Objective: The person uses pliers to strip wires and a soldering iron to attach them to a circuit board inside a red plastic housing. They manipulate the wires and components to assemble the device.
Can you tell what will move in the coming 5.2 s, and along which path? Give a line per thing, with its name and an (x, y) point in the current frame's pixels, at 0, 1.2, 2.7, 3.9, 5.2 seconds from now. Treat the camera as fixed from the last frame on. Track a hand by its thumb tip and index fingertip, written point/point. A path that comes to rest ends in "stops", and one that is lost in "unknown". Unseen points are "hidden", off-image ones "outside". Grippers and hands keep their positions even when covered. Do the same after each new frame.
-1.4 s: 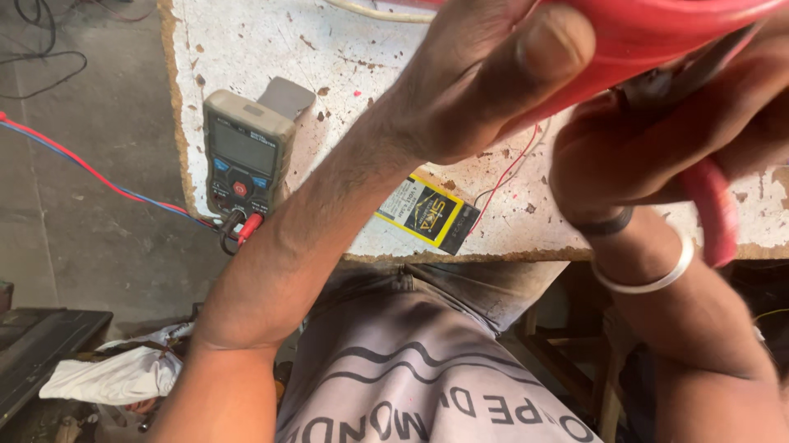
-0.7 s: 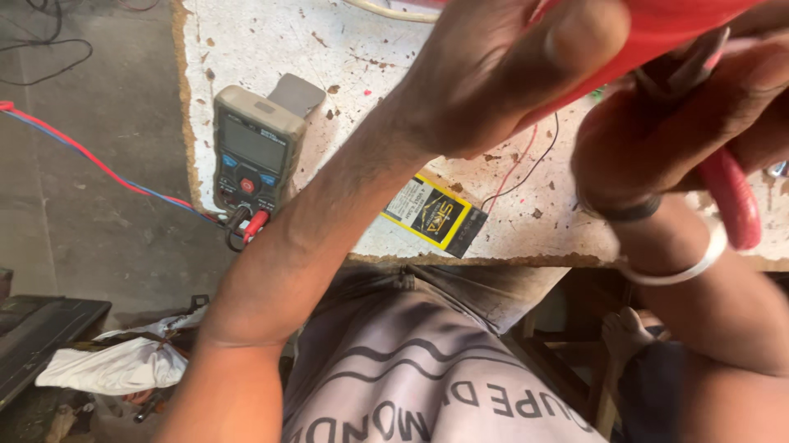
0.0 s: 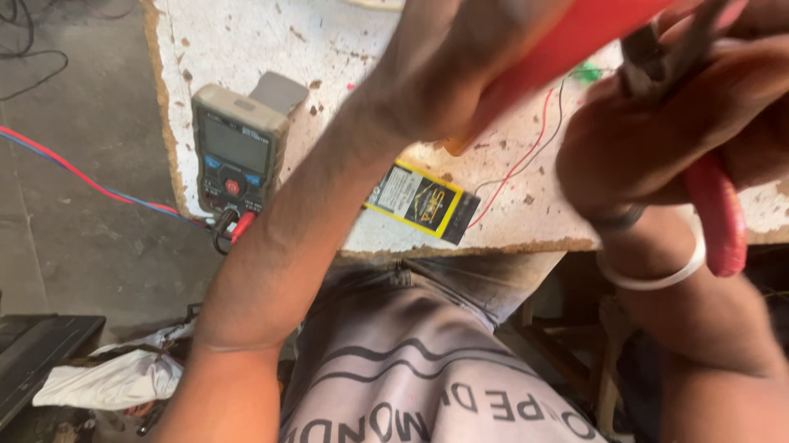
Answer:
red plastic housing half with wiring: (567, 49) (544, 51) (579, 62) (453, 64) (505, 28)
left hand: (534, 2)/(572, 31) (571, 113)/(582, 2) (562, 22)/(617, 33) (509, 75)/outside (517, 77)/outside
right hand: (673, 35)/(670, 16) (672, 32)/(677, 22) (625, 83)/(644, 76) (657, 115)/(675, 113) (700, 138)/(703, 114)

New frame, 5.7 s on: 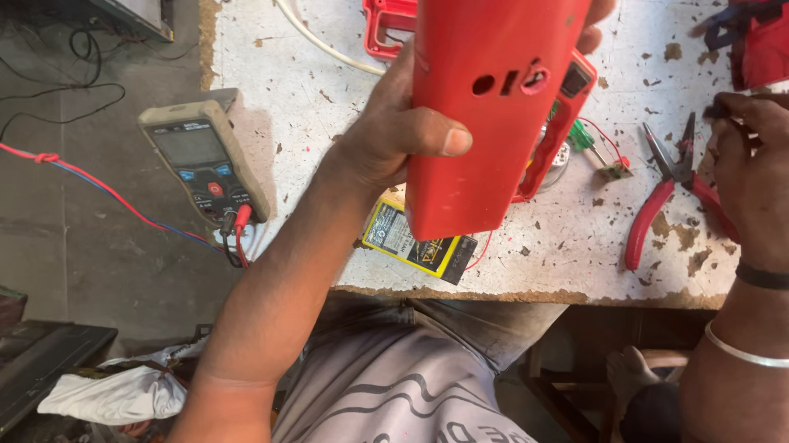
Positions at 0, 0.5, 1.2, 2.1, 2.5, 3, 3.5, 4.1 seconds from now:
red plastic housing half with wiring: (493, 105) (505, 103) (582, 97) (610, 127) (619, 194) (580, 244) (564, 241) (565, 241)
small black plastic piece: (714, 112) (692, 122) (605, 142) hidden hidden hidden hidden hidden
left hand: (469, 145)/(547, 5) (492, 129)/(532, 37) (526, 197)/(563, 67) (529, 213)/(576, 67) (586, 201)/(656, 124) (567, 309)/(673, 200) (564, 234)/(565, 219) (560, 243)/(552, 228)
right hand: (726, 121)/(726, 94) (700, 131)/(701, 121) (599, 160)/(630, 147) (587, 180)/(618, 156) (679, 301)/(652, 194) (637, 342)/(595, 242) (605, 345)/(567, 279) (597, 340)/(561, 253)

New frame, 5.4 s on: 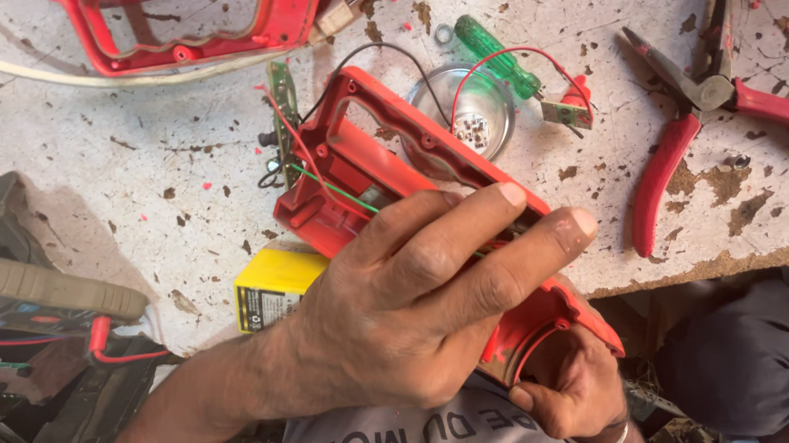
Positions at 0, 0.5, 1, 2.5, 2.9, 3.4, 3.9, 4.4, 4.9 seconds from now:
red plastic housing half with wiring: (438, 203) (475, 264) (418, 285) (414, 297) (436, 272) (431, 272) (428, 271) (428, 266) (423, 284)
left hand: (490, 277)/(518, 243) (493, 274)/(482, 251) outside (414, 403)/(416, 368) (476, 295)/(480, 277) (483, 286)/(479, 283) (480, 293)/(481, 285) (483, 284)/(480, 287) (420, 410)/(372, 390)
right hand: (517, 398)/(519, 276) (539, 402)/(556, 245) (534, 368)/(566, 270) (492, 324)/(648, 295) (490, 325)/(644, 296) (488, 328)/(646, 300) (489, 322)/(657, 298) (491, 329)/(653, 298) (495, 329)/(650, 303)

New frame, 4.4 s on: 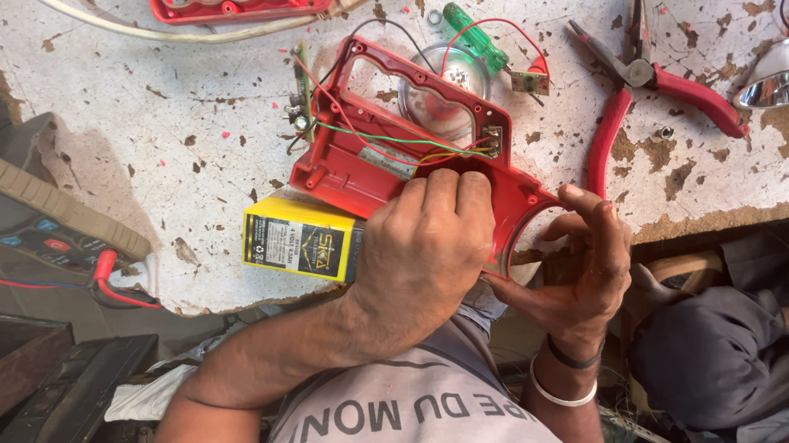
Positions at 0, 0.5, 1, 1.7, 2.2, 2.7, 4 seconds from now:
red plastic housing half with wiring: (422, 158) (417, 174) (389, 198) (402, 205) (423, 192) (392, 203) (427, 185)
yellow and black battery: (304, 239) (304, 239) (304, 239) (255, 253) (215, 223) (241, 236) (252, 213)
green circuit board: (302, 96) (302, 96) (302, 96) (302, 96) (302, 96) (302, 96) (404, 218)
left hand: (466, 207)/(464, 204) (414, 266)/(376, 226) (385, 386)/(365, 355) (264, 273)/(284, 233) (374, 291)/(391, 266) (270, 281)/(226, 203) (407, 268)/(423, 240)
right hand: (474, 275)/(607, 207) (478, 276)/(604, 211) (484, 299)/(599, 213) (487, 278)/(583, 194) (489, 283)/(580, 202) (511, 309)/(595, 204) (490, 280)/(564, 208)

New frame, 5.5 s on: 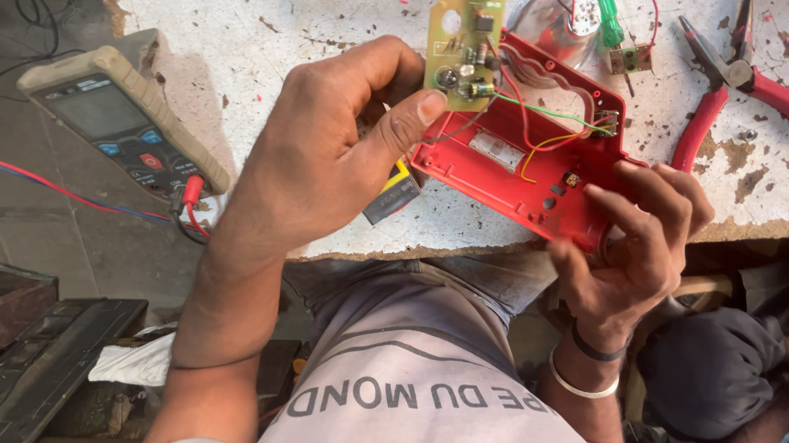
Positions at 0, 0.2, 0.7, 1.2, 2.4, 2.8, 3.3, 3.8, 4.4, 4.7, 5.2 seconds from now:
green circuit board: (464, 52) (489, 52) (606, 309) (594, 246) (559, 239) (567, 228) (567, 235) (562, 250) (564, 257) (570, 242) (565, 248)
silver reflector cone: (557, 27) (556, 29) (649, 51) (612, 57) (567, 101) stops
left hand: (443, 104)/(410, 108) (467, 112)/(454, 93) (544, 276)/(585, 258) (563, 225)/(573, 175) (538, 237)/(545, 204) (549, 218)/(549, 193) (558, 217)/(548, 198) (554, 224)/(551, 204) (581, 236)/(573, 181) (586, 206)/(567, 166) (562, 222)/(565, 194)
right hand: (537, 242)/(593, 188) (526, 247)/(589, 192) (574, 265)/(636, 239) (606, 250)/(629, 262) (557, 273)/(615, 230) (561, 275)/(645, 215) (534, 266)/(694, 226) (521, 279)/(671, 244) (527, 287)/(662, 243) (542, 271)/(669, 231) (543, 269)/(665, 235)

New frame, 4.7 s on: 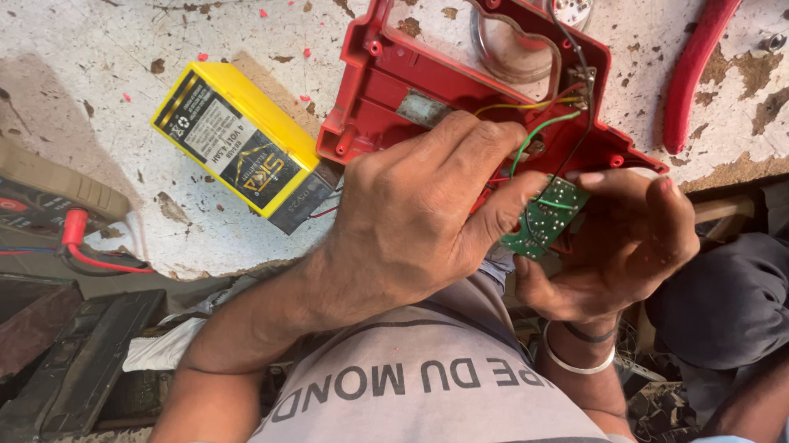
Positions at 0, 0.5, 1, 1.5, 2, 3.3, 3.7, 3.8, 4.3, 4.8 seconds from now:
green circuit board: (544, 217) (545, 215) (542, 211) (536, 214) (539, 213) (576, 147) (584, 139) (582, 141) (509, 131) (539, 134)
left hand: (540, 191)/(512, 139) (513, 213)/(508, 181) (520, 206)/(515, 174) (530, 184)/(521, 148) (538, 198)/(513, 162) (541, 157)/(546, 137) (542, 146)/(552, 123) (539, 144)/(551, 126) (481, 139)/(479, 119) (511, 136)/(511, 122)
right hand: (514, 252)/(667, 193) (515, 249)/(663, 198) (511, 232)/(577, 203) (503, 241)/(571, 208) (508, 239)/(570, 204) (643, 236)/(698, 224) outside outside outside outside

